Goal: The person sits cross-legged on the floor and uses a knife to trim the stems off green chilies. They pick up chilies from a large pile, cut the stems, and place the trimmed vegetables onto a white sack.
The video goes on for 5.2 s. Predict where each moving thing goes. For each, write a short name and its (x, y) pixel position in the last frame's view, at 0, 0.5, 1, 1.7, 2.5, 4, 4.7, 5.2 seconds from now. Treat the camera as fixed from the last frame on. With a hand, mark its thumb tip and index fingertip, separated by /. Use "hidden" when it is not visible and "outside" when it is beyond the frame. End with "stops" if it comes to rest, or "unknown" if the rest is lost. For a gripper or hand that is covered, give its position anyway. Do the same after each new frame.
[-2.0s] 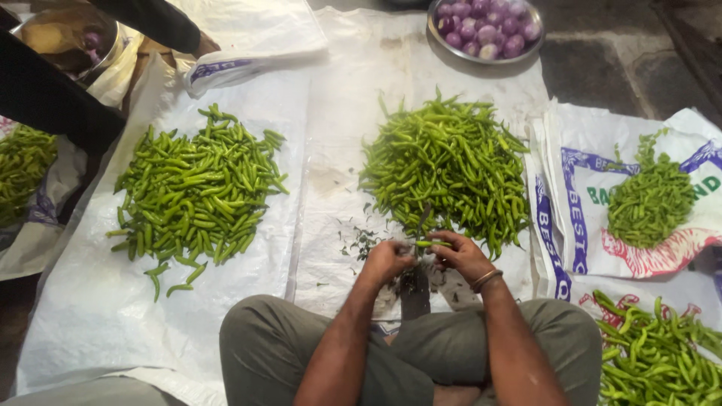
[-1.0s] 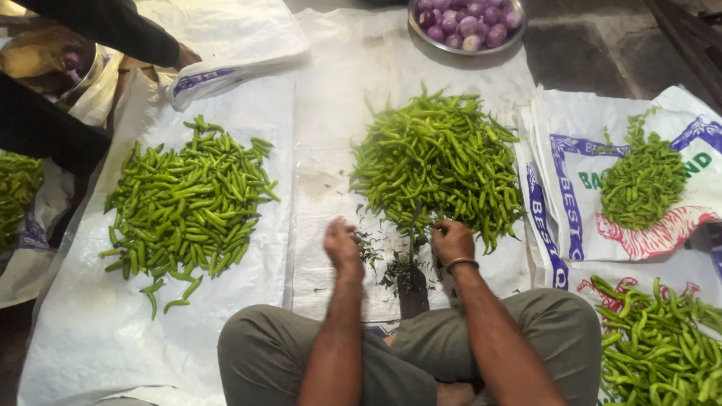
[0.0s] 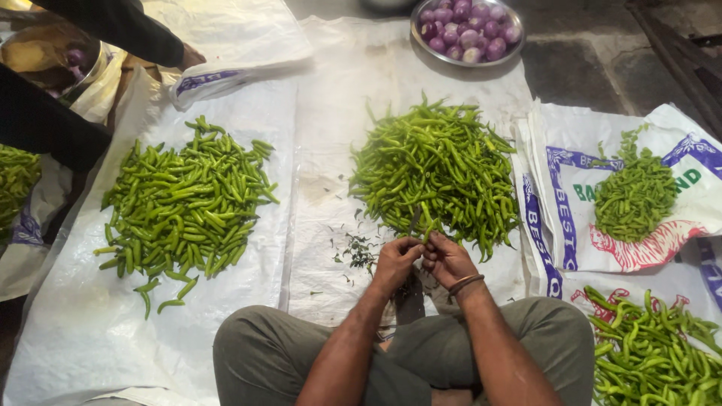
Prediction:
green chili: (428, 238) (467, 229) hidden hidden hidden hidden hidden hidden
green chili: hidden hidden (423, 236) (426, 249) (575, 235) hidden hidden hidden
left hand: (421, 247)/(422, 247) (400, 254)/(397, 256) (395, 255)/(387, 257) (426, 264)/(427, 266) (411, 255)/(412, 253) (393, 247)/(395, 247) (378, 259)/(375, 247) (381, 259)/(377, 251)
right hand: (438, 232)/(433, 237) (458, 234)/(454, 231) (424, 250)/(418, 242) (443, 238)/(443, 241) (540, 230)/(533, 224) (431, 228)/(432, 237) (436, 231)/(439, 225) (507, 227)/(500, 227)

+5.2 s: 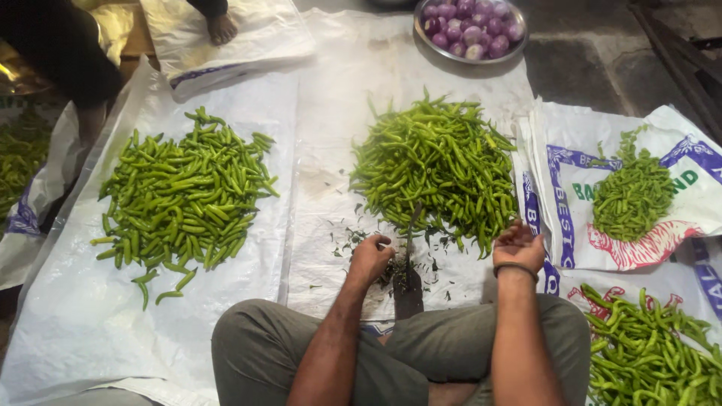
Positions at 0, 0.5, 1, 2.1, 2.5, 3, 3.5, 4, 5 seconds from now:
green chili: hidden (425, 235) (403, 229) hidden hidden hidden hidden hidden hidden
green chili: hidden hidden hidden hidden hidden (450, 236) (446, 250) (444, 254) hidden
left hand: (392, 251)/(387, 243) (392, 251)/(389, 243) (398, 237)/(396, 244) (400, 262)/(395, 262) (413, 272)/(411, 270) (421, 271)/(419, 267) (415, 252)/(414, 251) (423, 254)/(423, 250) (416, 259)/(414, 256)
right hand: (517, 224)/(509, 223) (431, 225)/(434, 223) (416, 228)/(409, 226) (490, 234)/(490, 232) (469, 238)/(470, 236) (453, 234)/(454, 233) (445, 254)/(441, 254) (442, 256)/(439, 249) (438, 260)/(436, 255)

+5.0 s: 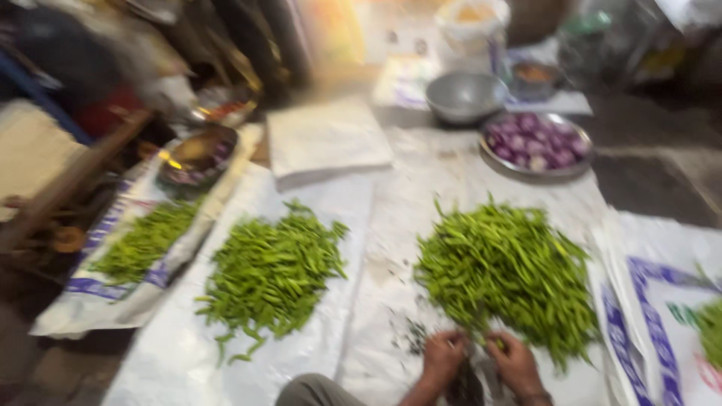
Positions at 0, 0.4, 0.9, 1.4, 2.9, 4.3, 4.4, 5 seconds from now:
green chili: (492, 342) (500, 345) (471, 339) (403, 296) hidden hidden hidden hidden
left hand: (467, 344)/(465, 342) (469, 351)/(467, 345) (471, 342)/(474, 340) (412, 302)/(410, 303) (462, 343)/(461, 343) (466, 345)/(466, 340) (451, 341)/(453, 340) (429, 313)/(429, 312)
right hand: (492, 351)/(491, 345) (492, 345)/(487, 341) (487, 344)/(482, 338) (539, 328)/(535, 329) (484, 348)/(487, 347) (480, 347)/(478, 342) (492, 346)/(491, 343) (528, 325)/(543, 327)

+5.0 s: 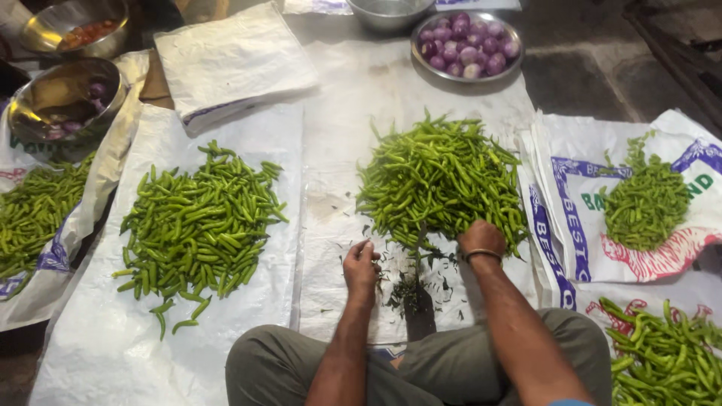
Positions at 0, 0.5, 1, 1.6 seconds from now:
green chili: hidden (467, 276) (428, 269) (495, 236)
left hand: (370, 244)/(370, 242) (378, 249)/(379, 247) (418, 273)/(418, 266) (386, 262)/(383, 255)
right hand: (462, 235)/(474, 234) (475, 277)/(477, 268) (434, 281)/(436, 280) (458, 243)/(453, 235)

